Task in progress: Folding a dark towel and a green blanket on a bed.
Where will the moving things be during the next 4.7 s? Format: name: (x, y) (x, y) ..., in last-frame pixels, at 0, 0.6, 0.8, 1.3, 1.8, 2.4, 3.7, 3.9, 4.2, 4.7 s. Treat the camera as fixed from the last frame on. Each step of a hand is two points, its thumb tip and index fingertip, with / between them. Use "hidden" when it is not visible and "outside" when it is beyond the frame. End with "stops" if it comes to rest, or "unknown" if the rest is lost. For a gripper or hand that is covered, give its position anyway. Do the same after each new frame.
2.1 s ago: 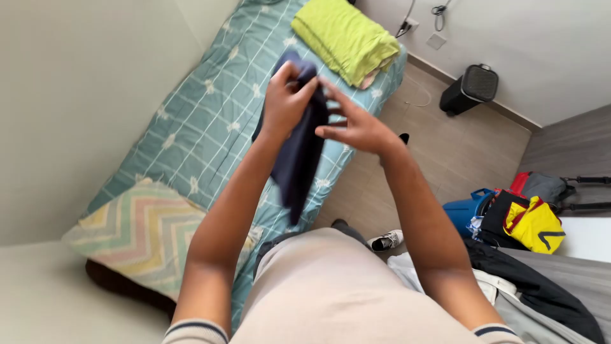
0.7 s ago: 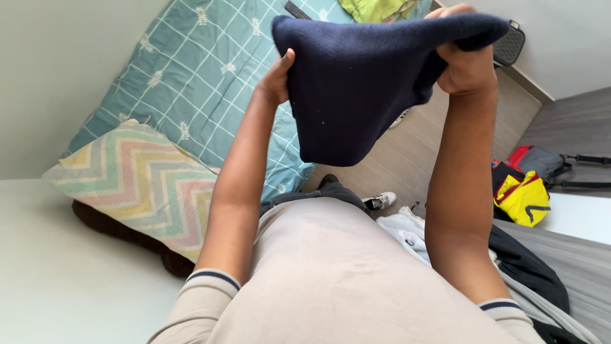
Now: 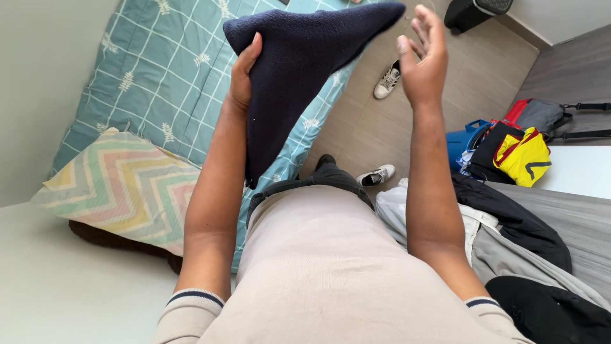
dark navy towel: (291, 72) (296, 82) (296, 58) (335, 66) (352, 77) (381, 81) (362, 93) (349, 99) (348, 85) (364, 110)
left hand: (257, 35)/(284, 38) (269, 59)/(270, 38) (254, 41)/outside (340, 69)/(340, 2) (348, 50)/(351, 63) (392, 66)/(390, 74) (327, 68)/(340, 60) (309, 57)/(331, 45) (260, 47)/(287, 48) (303, 101)/(329, 104)
right hand: (401, 42)/(422, 8) (357, 82)/(354, 68) (353, 68)/(348, 52) (359, 74)/(357, 63) (388, 49)/(391, 43) (396, 83)/(407, 74) (413, 108)/(418, 103) (416, 119)/(384, 117) (420, 107)/(413, 94) (402, 120)/(421, 97)

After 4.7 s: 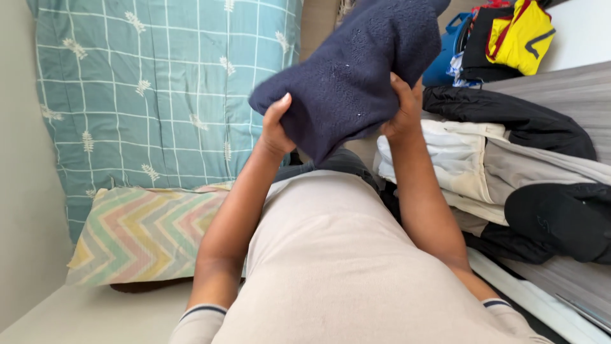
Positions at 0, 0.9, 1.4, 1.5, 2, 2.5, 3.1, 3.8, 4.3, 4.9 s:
dark navy towel: (348, 81) (304, 109) (294, 103) (291, 102) (289, 104) (287, 102) (285, 103) (287, 96) (296, 108) (307, 102)
left hand: (286, 97)/(311, 86) (265, 115)/(291, 94) (267, 113)/(291, 95) (267, 112)/(291, 96) (268, 118)/(289, 104) (285, 116)/(297, 105) (289, 123)/(299, 109) (293, 117)/(299, 103) (292, 122)/(298, 111) (305, 128)/(307, 111)
right hand: (391, 78)/(402, 44) (334, 101)/(337, 95) (329, 98)/(329, 90) (329, 97)/(329, 90) (341, 95)/(341, 90) (328, 97)/(328, 86) (327, 95)/(328, 84) (328, 86)/(330, 76) (348, 89)/(349, 84) (375, 63)/(379, 58)

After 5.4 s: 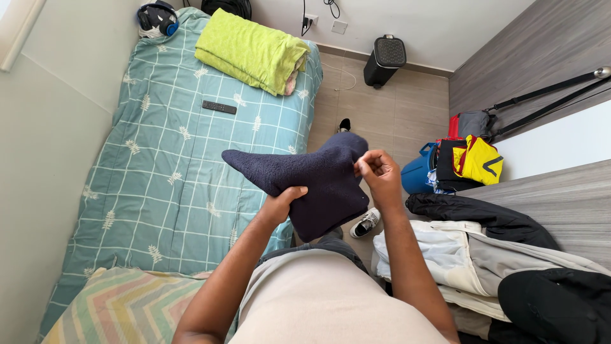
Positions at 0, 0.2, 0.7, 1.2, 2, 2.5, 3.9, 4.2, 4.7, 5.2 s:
dark navy towel: (313, 180) (312, 180) (309, 188) (306, 187) (297, 193) (296, 187) stops
left hand: (302, 189)/(308, 182) (306, 193)/(312, 187) (300, 197)/(309, 185) (299, 195)/(307, 185) (291, 200)/(298, 188) (290, 196)/(298, 184) (287, 193)/(295, 182) stops
right hand: (360, 163)/(361, 160) (345, 171)/(344, 163) (339, 176)/(340, 171) (344, 183)/(349, 179) (337, 198)/(349, 192) (337, 192)/(343, 187) (335, 184)/(335, 179) (334, 184)/(339, 181) (336, 181)/(342, 176) (338, 185)/(345, 180)

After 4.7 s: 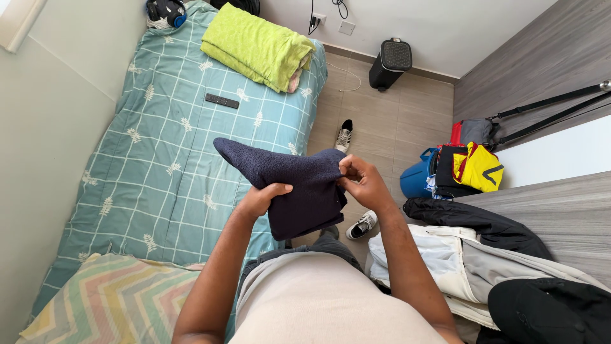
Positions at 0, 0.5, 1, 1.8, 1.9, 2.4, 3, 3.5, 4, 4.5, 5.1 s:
dark navy towel: (294, 182) (292, 182) (292, 188) (301, 179) (292, 182) (320, 166) (310, 184) (317, 180) (291, 183) (289, 156) (339, 160)
left hand: (287, 188)/(295, 178) (284, 191)/(292, 179) (277, 193)/(288, 183) (301, 179)/(304, 177) (302, 176)/(305, 177) (305, 169)/(303, 155) (325, 194)/(326, 179) (326, 201)/(326, 187) (301, 175)/(301, 177) (304, 184)/(296, 176) (323, 189)/(332, 172)
right hand: (337, 180)/(343, 175) (339, 185)/(346, 180) (345, 198)/(352, 192) (395, 163)/(395, 150) (400, 157)/(403, 138) (359, 197)/(363, 187) (336, 179)/(335, 152) (367, 159)/(337, 170) (356, 170)/(349, 169) (349, 160)/(339, 159) (356, 151)/(351, 147)

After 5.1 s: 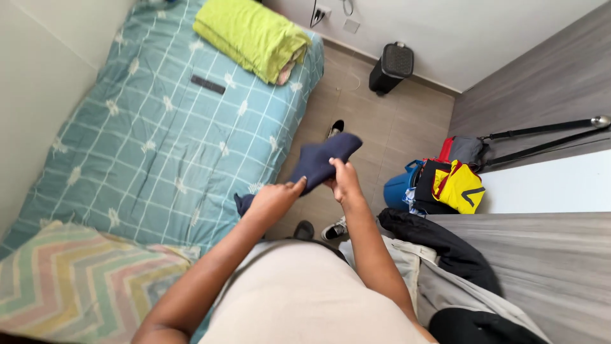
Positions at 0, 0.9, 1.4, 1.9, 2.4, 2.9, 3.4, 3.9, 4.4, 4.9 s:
dark navy towel: (313, 167) (320, 158) (294, 132) (268, 158) (255, 161) (265, 153) (250, 150) (231, 172) (274, 145) (227, 159)
left hand: (291, 196)/(303, 180) (262, 236)/(267, 232) (296, 185)/(277, 138) (269, 164)/(275, 153) (257, 166)/(264, 160) (258, 173)/(259, 154) (267, 160)/(266, 142) (225, 153)/(222, 143) (233, 132)/(239, 127) (257, 145)/(257, 138)
right hand: (332, 159)/(329, 154) (346, 143)/(338, 137) (291, 149)/(289, 142) (267, 154)/(270, 123) (325, 135)/(327, 126) (324, 157)/(327, 168) (255, 137)/(252, 104) (322, 150)/(330, 138) (306, 148)/(316, 125) (291, 135)/(298, 107)

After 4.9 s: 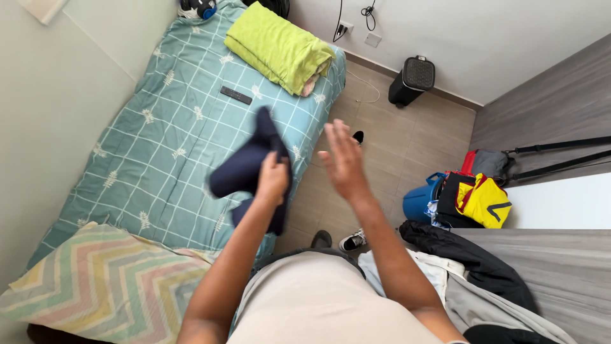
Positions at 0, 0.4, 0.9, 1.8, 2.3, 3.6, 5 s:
dark navy towel: (255, 172) (304, 171) (253, 176) (249, 172) (270, 143) (300, 150) (304, 164)
left hand: (284, 160)/(284, 152) (262, 151)/(264, 146) (283, 166)/(285, 160) (272, 166)/(272, 158) (236, 161)/(238, 151) (275, 149)/(278, 138) (311, 170)/(315, 158)
right hand: (321, 152)/(329, 125) (339, 153)/(352, 134) (320, 160)/(325, 140) (305, 158)/(306, 137) (369, 177)/(381, 182) (312, 178)/(325, 152) (317, 175)/(324, 147)

